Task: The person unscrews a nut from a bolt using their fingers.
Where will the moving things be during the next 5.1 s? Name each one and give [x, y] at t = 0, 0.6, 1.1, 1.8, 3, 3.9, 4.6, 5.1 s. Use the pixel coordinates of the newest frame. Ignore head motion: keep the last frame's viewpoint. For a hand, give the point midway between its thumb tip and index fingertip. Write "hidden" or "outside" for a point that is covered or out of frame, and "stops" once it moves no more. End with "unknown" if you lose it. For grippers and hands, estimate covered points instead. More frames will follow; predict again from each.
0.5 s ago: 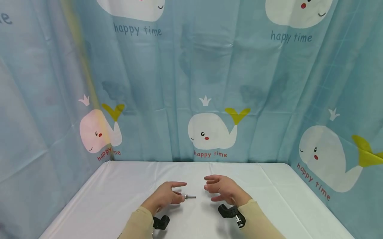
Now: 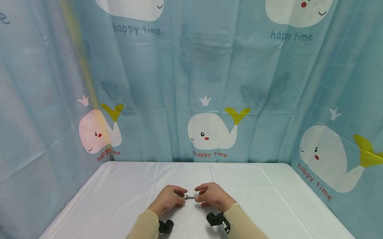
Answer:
silver metal bolt: [190, 197] [189, 197] [189, 199] [193, 193] [199, 186] [198, 188] [200, 188] [202, 187]
small silver hex nut: [186, 197] [186, 197] [186, 199] [190, 193] [198, 186] stops
left hand: [182, 199] [182, 201] [182, 202] [186, 194] [194, 188] stops
right hand: [192, 198] [187, 200] [189, 204] [192, 194] [198, 185] stops

